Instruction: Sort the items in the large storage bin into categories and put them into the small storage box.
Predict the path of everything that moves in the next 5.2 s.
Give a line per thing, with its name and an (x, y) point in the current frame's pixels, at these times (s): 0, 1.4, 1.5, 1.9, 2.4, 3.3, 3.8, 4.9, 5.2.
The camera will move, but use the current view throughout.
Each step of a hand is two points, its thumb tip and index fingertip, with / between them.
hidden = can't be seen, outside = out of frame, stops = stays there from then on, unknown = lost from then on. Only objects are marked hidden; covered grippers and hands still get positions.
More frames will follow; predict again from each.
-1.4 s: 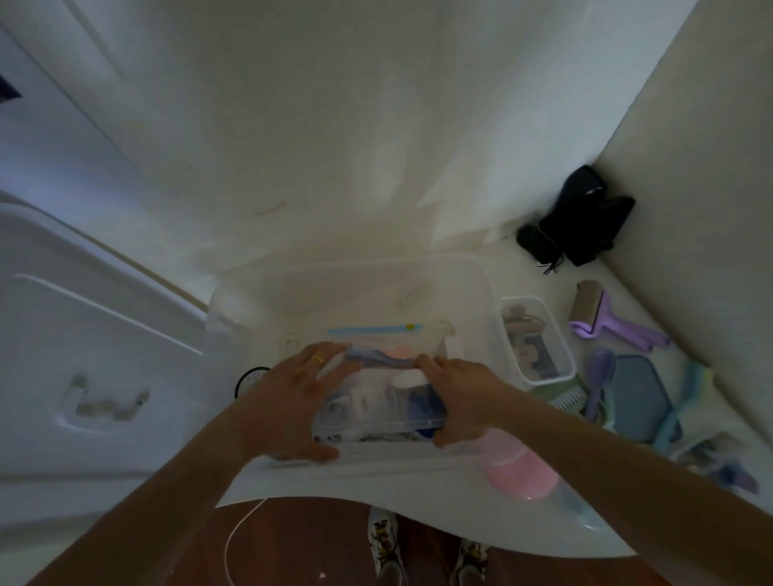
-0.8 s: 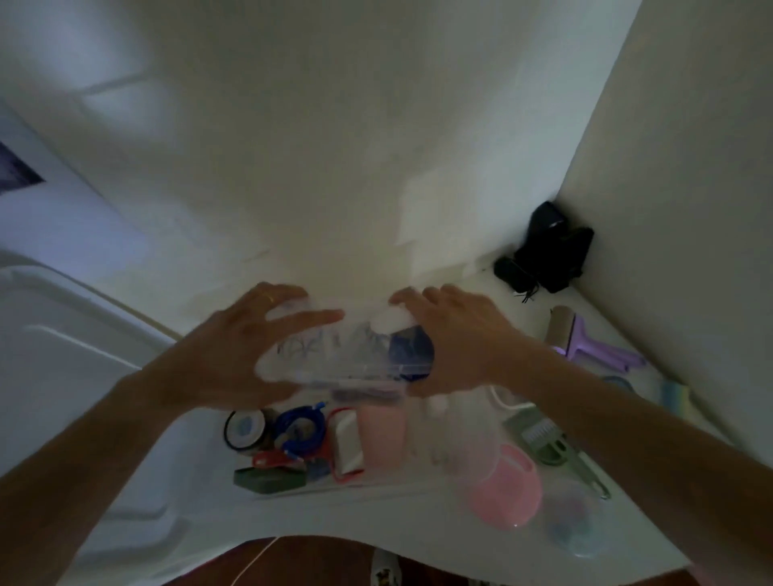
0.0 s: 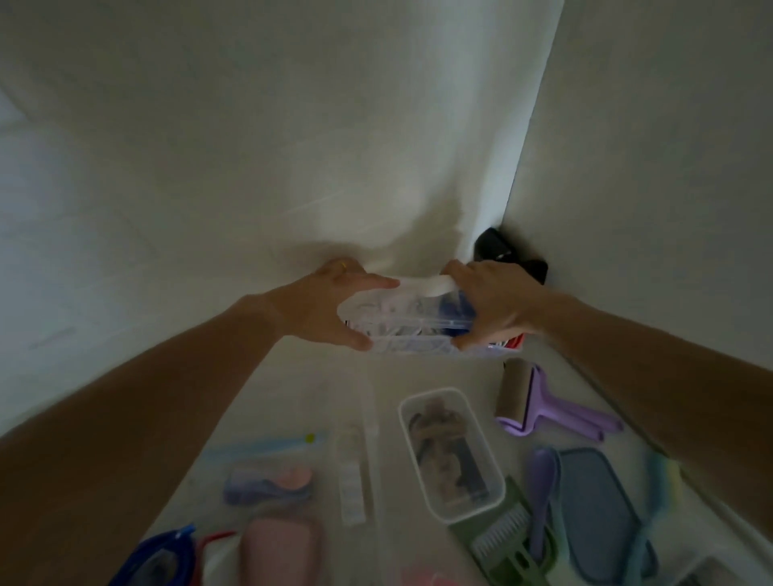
long clear plastic box with hinged lid: (420, 317) (431, 357) stops
clear zip bag of brushes with blue zipper: (266, 474) (247, 475) (248, 476) (248, 475) (211, 468) (482, 542) outside outside (509, 585)
coiled blue cable: (455, 312) (452, 358) stops
coiled red and white cable bundle: (512, 342) (493, 355) stops
left hand: (367, 345)/(393, 277) (171, 490)/(179, 459) (172, 492)/(177, 461) (179, 466)/(171, 440) (117, 480)/(125, 469) outside outside outside outside
right hand: (453, 344)/(450, 282) (261, 489)/(274, 463) (256, 489)/(272, 464) (263, 493)/(262, 475) (158, 533)/(185, 475) outside outside outside outside

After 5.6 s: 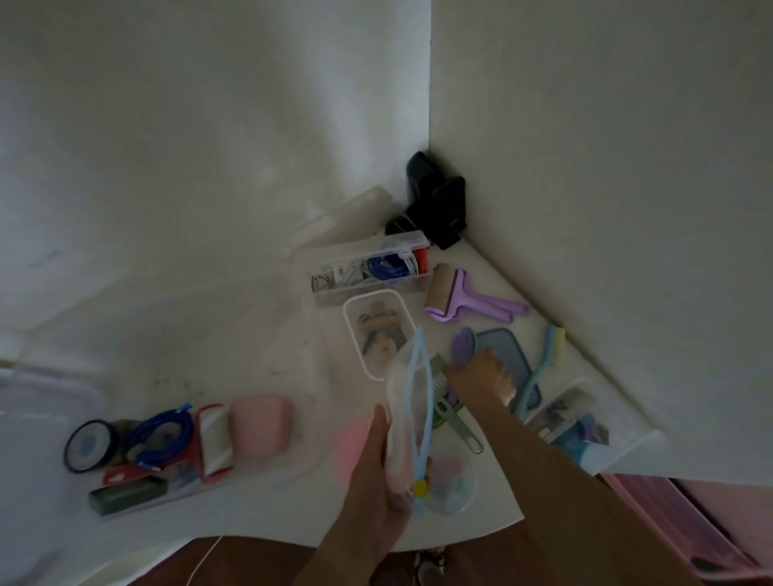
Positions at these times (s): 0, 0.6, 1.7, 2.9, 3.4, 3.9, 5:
clear zip bag of brushes with blue zipper: (409, 411) (419, 397) (422, 421) (370, 447) (359, 449) (294, 493) outside
purple long-handled brush: (464, 356) (526, 353) hidden hidden hidden hidden hidden
left hand: (387, 415)/(422, 425) (401, 398)/(434, 402) (429, 429)/(455, 431) (389, 466)/(417, 420) (367, 447)/(386, 450) (312, 495)/(355, 466) outside
right hand: (445, 362)/(480, 365) (510, 360)/(505, 379) (448, 432)/(442, 407) (376, 540)/(388, 515) outside/(364, 504) (315, 495)/(308, 486) outside

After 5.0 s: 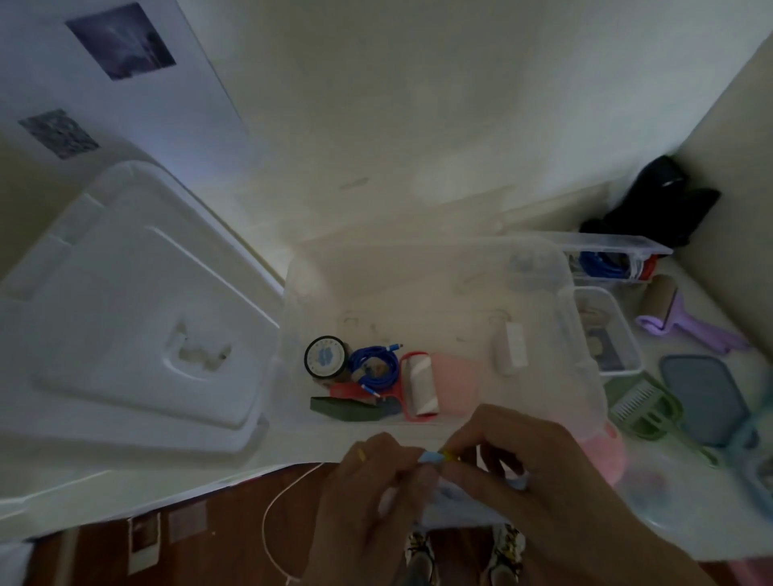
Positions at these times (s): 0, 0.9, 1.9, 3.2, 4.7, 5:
clear zip bag of brushes with blue zipper: (449, 493) (566, 467) (649, 510) (660, 503) stops
purple long-handled brush: hidden (620, 463) (670, 490) hidden (676, 493) (676, 493)
white perforated plastic holder: (512, 348) (512, 348) (512, 348) (493, 343) (529, 475) (529, 475)
left hand: (437, 470)/(431, 452) (529, 422)/(537, 416) (627, 518)/(593, 488) (406, 378)/(399, 356) (436, 394)/(442, 400) (352, 376)/(359, 333)
right hand: (444, 464)/(450, 464) (637, 491)/(623, 463) (691, 522)/(704, 495) (501, 350)/(502, 313) (534, 391)/(535, 381) (391, 390)/(417, 347)

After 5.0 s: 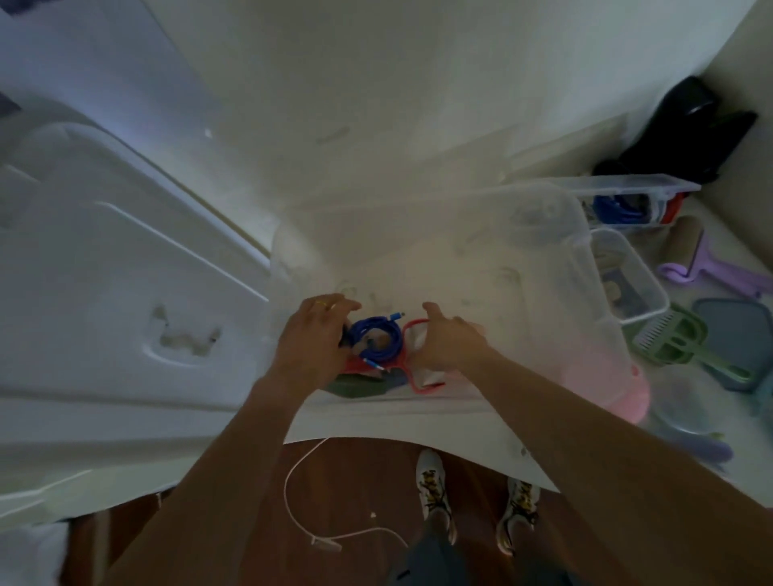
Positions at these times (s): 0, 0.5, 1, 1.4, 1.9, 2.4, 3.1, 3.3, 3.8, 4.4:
long clear plastic box with hinged lid: (606, 203) (606, 203) (606, 203) (606, 203) (606, 203) (606, 203) (607, 211) (610, 209) (632, 191) (623, 196)
coiled blue cable with grey strap: (376, 340) (376, 336) (373, 251) (416, 259) (721, 355) outside (694, 237) (701, 233) (586, 198) (595, 194)
left hand: (352, 351)/(355, 305) (375, 348)/(374, 308) (363, 253)/(372, 252) (377, 229)/(412, 244) (662, 308)/(701, 332) (756, 232)/(745, 218) (598, 144)/(583, 154) (611, 139)/(601, 141) (585, 148)/(580, 135) (572, 190)/(574, 182)
right hand: (394, 363)/(419, 314) (381, 334)/(377, 297) (390, 252)/(405, 247) (452, 262)/(436, 255) (758, 360)/(724, 316) outside (668, 198)/(675, 195) (667, 200)/(672, 194) (571, 194)/(574, 188) (601, 203)/(589, 205)

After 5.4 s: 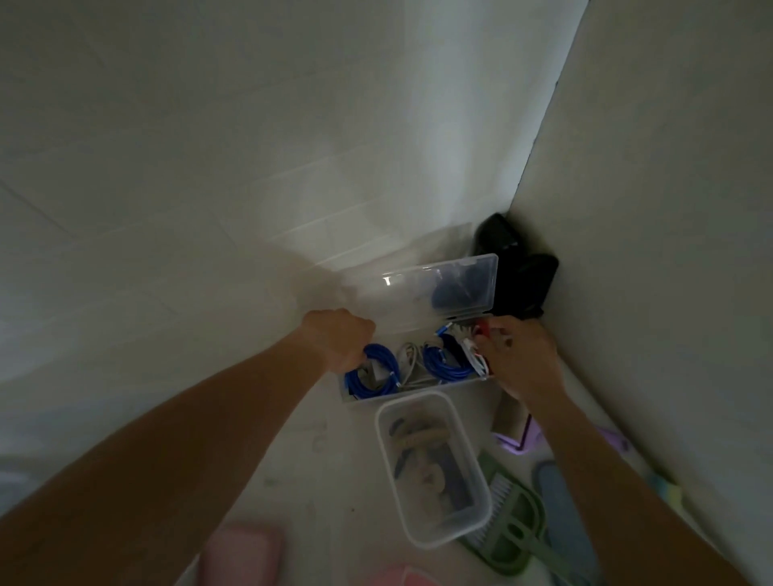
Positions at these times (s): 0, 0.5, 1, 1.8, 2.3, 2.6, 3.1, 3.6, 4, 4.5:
coiled blue cable: (447, 360) (444, 362) (424, 357) (415, 363) (407, 358) (406, 357) (413, 350) stops
coiled red and white cable bundle: (478, 342) (477, 337) (469, 340) (454, 343) (464, 349) stops
left hand: (366, 352)/(360, 341) (421, 362)/(444, 345) (399, 359)/(418, 345) (406, 374)/(430, 331) (377, 354)/(395, 351) (382, 371)/(372, 383) (322, 305)/(317, 340) (369, 356)/(344, 349) (365, 363)/(338, 342) (382, 368)/(408, 318)
right hand: (476, 339)/(482, 334) (462, 346)/(481, 334) (448, 351)/(467, 339) (456, 361)/(437, 337) (418, 387)/(418, 373) (406, 383)/(404, 374) (496, 276)/(485, 284) (460, 372)/(471, 343) (463, 383)/(477, 334) (464, 382)/(456, 327)

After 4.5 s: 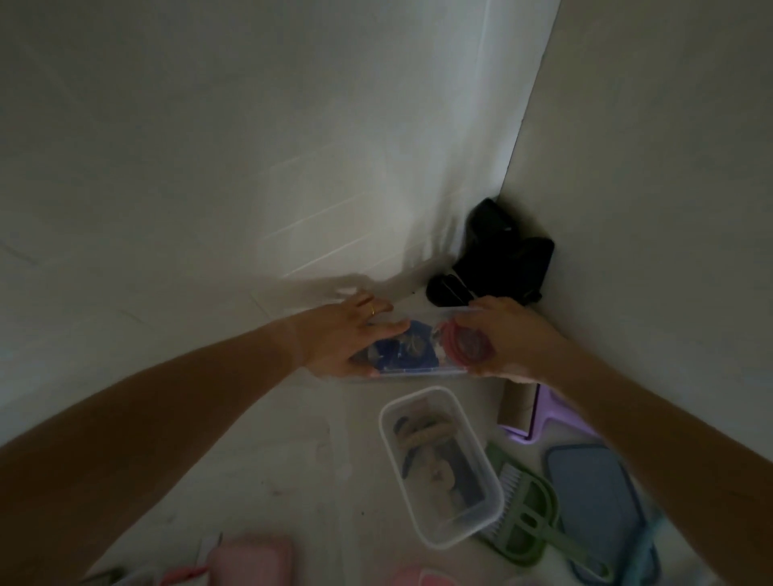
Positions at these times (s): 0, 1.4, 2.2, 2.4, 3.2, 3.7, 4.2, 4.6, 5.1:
red lint roller: outside outside outside outside outside (484, 583) stops
pink square case: (251, 561) (251, 561) (251, 561) (251, 561) (251, 561) outside outside stops
left hand: (382, 368)/(404, 314) outside outside outside outside/(301, 576) outside outside outside/(25, 575) outside/(151, 570)
right hand: (467, 376)/(455, 319) outside/(180, 585) outside outside outside outside/(207, 531) outside outside (200, 583)/(263, 523)

